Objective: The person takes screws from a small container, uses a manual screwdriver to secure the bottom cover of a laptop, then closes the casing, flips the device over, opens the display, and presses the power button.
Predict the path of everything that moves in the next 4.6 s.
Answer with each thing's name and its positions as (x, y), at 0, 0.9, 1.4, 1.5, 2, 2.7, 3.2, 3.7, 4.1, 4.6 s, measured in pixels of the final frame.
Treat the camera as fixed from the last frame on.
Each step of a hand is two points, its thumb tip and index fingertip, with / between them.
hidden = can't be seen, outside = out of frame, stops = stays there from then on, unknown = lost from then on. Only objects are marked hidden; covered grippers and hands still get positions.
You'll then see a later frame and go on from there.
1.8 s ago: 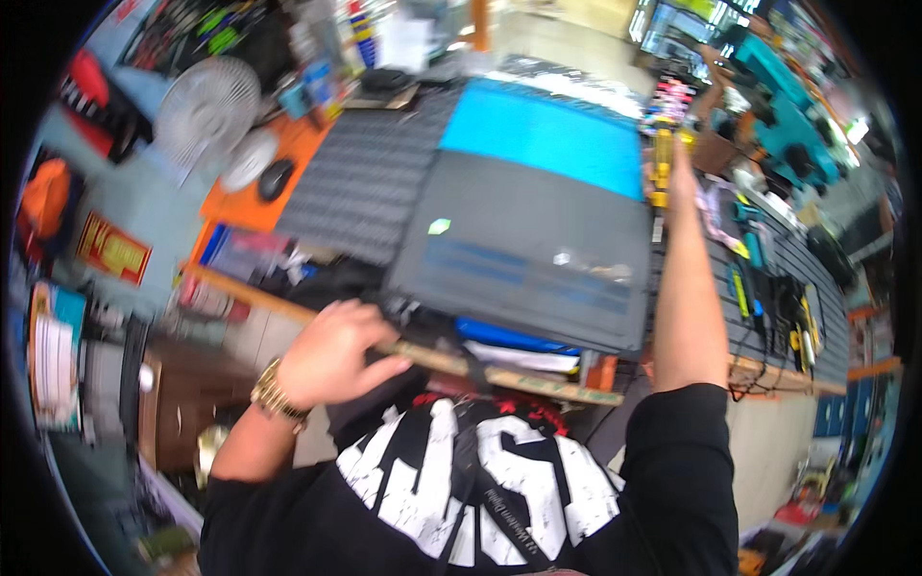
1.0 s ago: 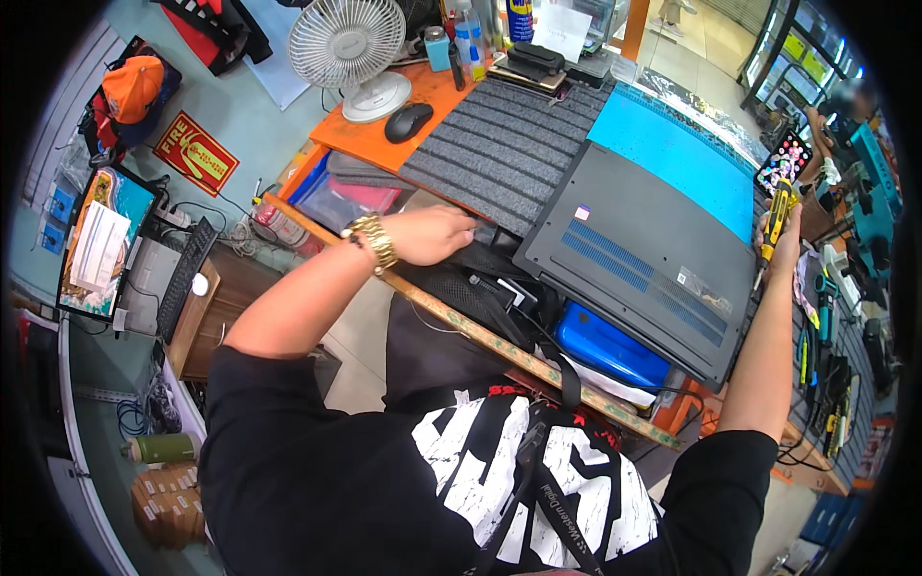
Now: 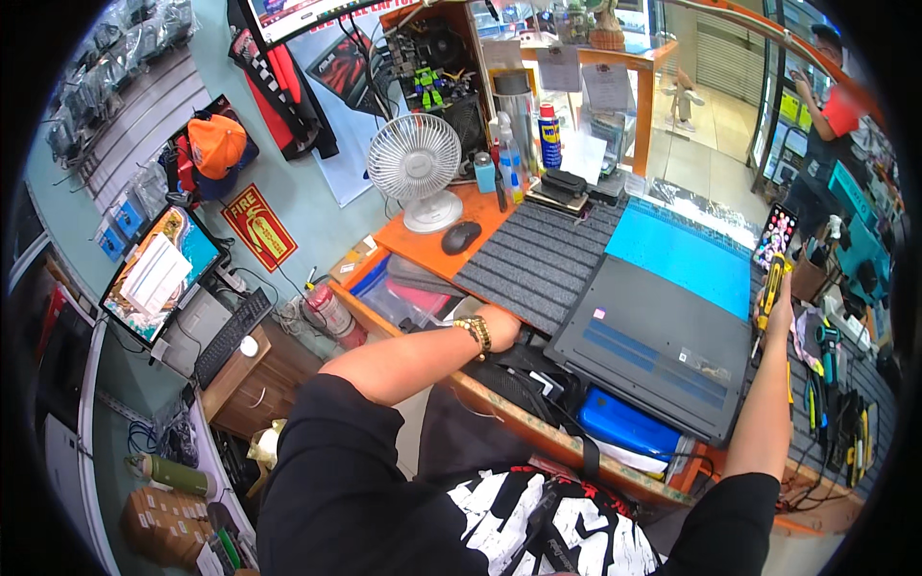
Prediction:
clear plastic screw box: hidden hidden (524, 337) (524, 338) (512, 334) (469, 313) (640, 341) (654, 339) stops
left hand: (516, 331)/(514, 321) (511, 344)/(506, 325) (527, 336)/(524, 316) (520, 337)/(512, 322) (503, 330)/(492, 327) (444, 289)/(433, 302) (622, 310)/(612, 317) (621, 339)/(664, 328) (632, 360)/(659, 347) (652, 373)/(682, 362)

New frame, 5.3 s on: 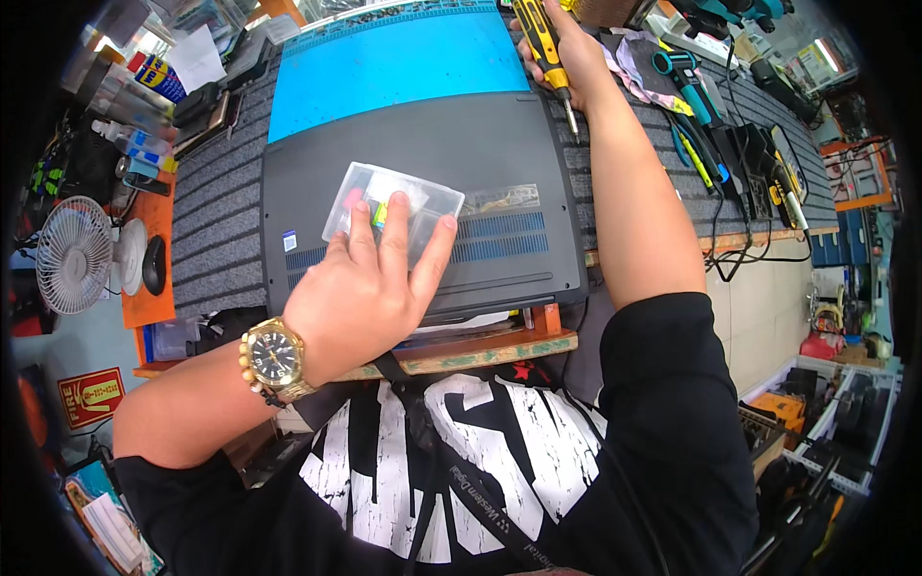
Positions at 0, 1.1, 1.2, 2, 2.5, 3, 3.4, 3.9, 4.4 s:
clear plastic screw box: (393, 216) (359, 217) (361, 216) (363, 215) (348, 208) (352, 213) stops
left hand: (400, 266)/(438, 217) (313, 171)/(317, 126) (339, 206)/(321, 133) (374, 287)/(341, 174) (392, 288)/(331, 190) (381, 298)/(355, 232) (346, 242)/(340, 224) (329, 234)/(348, 225) (331, 249)/(364, 237)

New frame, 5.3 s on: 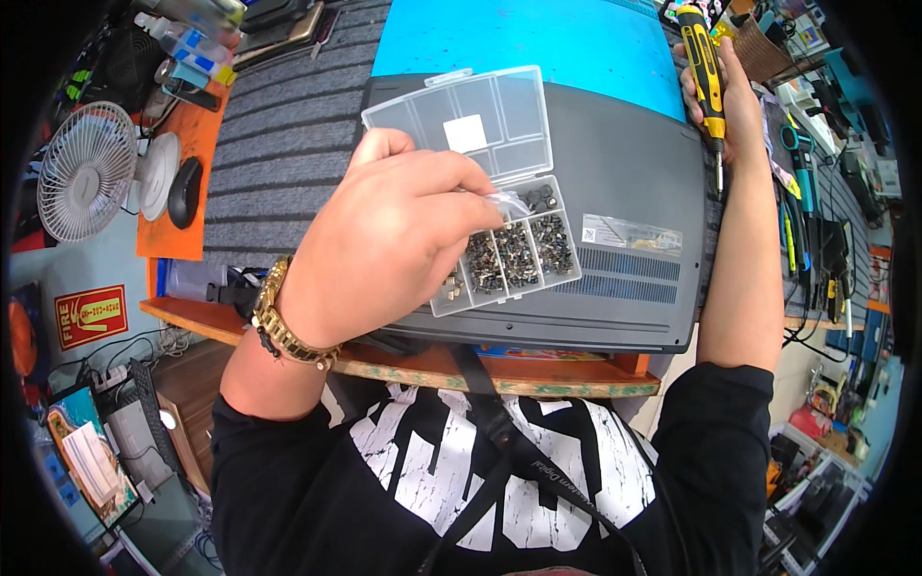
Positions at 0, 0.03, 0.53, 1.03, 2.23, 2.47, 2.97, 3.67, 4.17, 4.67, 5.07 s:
left hand: (454, 219)/(484, 223) (453, 218)/(484, 223) (447, 224)/(481, 226) (447, 230)/(477, 234) (467, 274)/(498, 264) (467, 271)/(494, 252) (465, 265)/(490, 248) (476, 270)/(498, 249) (504, 277)/(540, 242) (497, 273)/(532, 245) (495, 271)/(526, 249)

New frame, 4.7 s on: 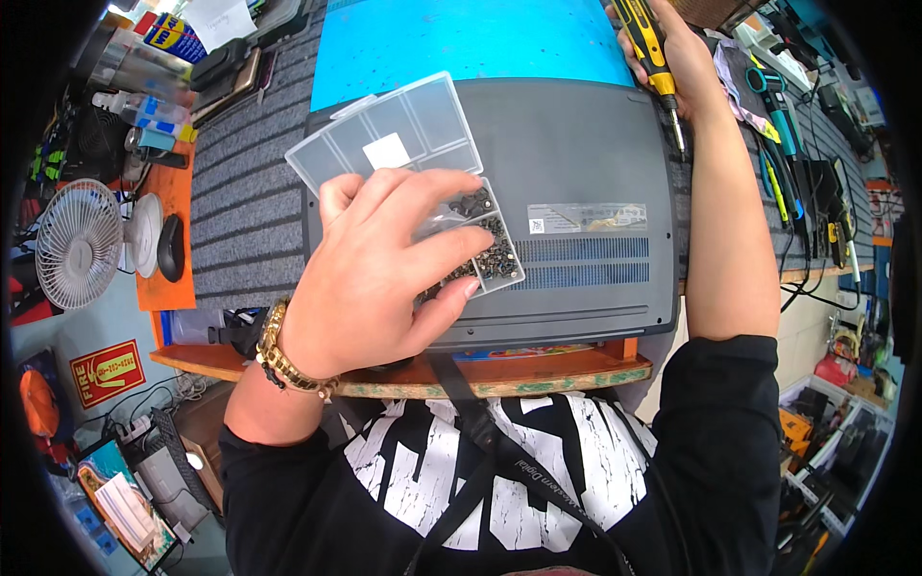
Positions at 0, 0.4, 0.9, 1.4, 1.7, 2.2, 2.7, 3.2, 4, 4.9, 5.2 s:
left hand: (450, 281)/(478, 247) (448, 279)/(472, 253) (448, 278)/(472, 250) (435, 278)/(473, 257) (436, 280)/(466, 254) (438, 279)/(464, 241) (439, 276)/(464, 254) (435, 277)/(468, 253) (459, 254)/(470, 243) (463, 245)/(467, 247) (460, 244)/(464, 247)

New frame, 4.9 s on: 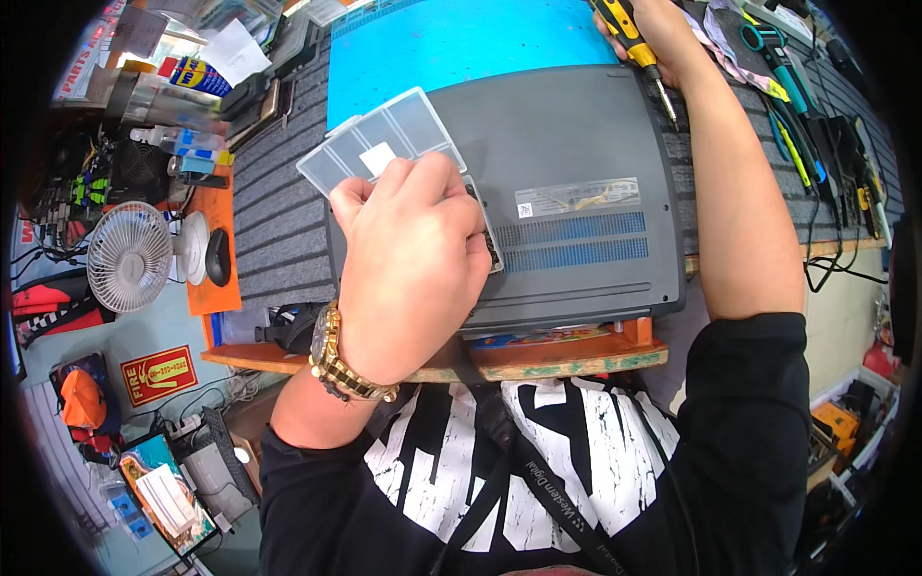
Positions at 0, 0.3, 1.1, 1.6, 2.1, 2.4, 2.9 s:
yellow and black screwdriver: (632, 40) (631, 41) (630, 39) (630, 40) (627, 39) (618, 23) (650, 9)
tiny metal screw: hidden hidden hidden hidden hidden (416, 203) (384, 200)
left hand: (463, 236)/(464, 237) (461, 236)/(460, 237) (454, 244)/(463, 237) (454, 244)/(463, 238) (453, 235)/(456, 228) (406, 204)/(412, 205) (364, 198)/(391, 217)

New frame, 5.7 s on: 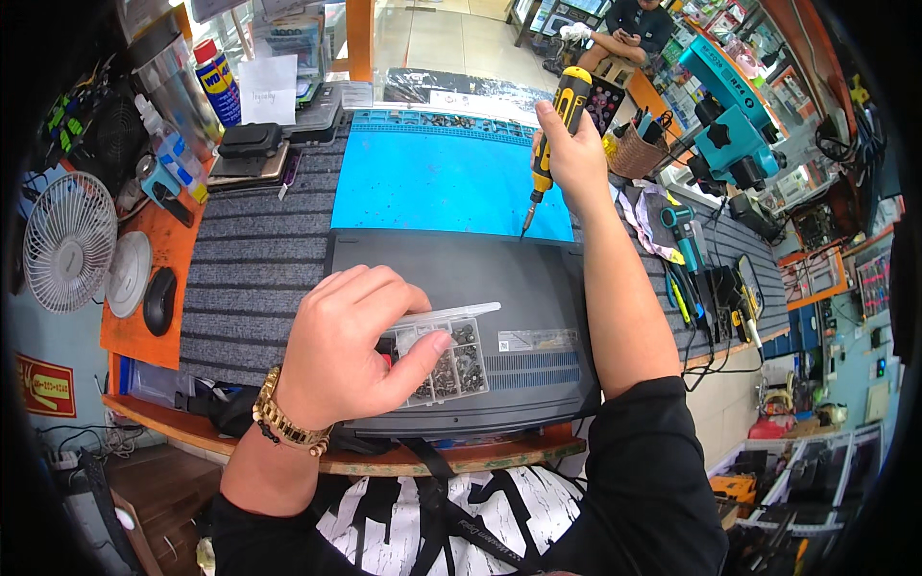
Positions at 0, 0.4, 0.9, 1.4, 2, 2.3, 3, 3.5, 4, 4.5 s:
clear plastic screw box: (438, 357) (438, 357) (439, 355) (439, 355) (438, 355) (438, 355) (438, 355) (438, 354) (431, 354) (417, 341)
left hand: (430, 336)/(412, 318) (429, 334)/(414, 317) (428, 333)/(413, 315) (435, 332)/(416, 316) (433, 332)/(415, 315) (425, 330)/(413, 313) (426, 332)/(413, 315) (434, 330)/(415, 312) (401, 317)/(398, 303) (376, 294)/(376, 284)
right hand: (538, 104)/(544, 120) (523, 105)/(533, 116) (518, 110)/(530, 118) (522, 112)/(532, 117) (524, 114)/(531, 119) (530, 119)/(537, 120) (523, 121)/(534, 122) (526, 120)/(535, 122) (532, 120)/(542, 121) (551, 112)/(552, 120)

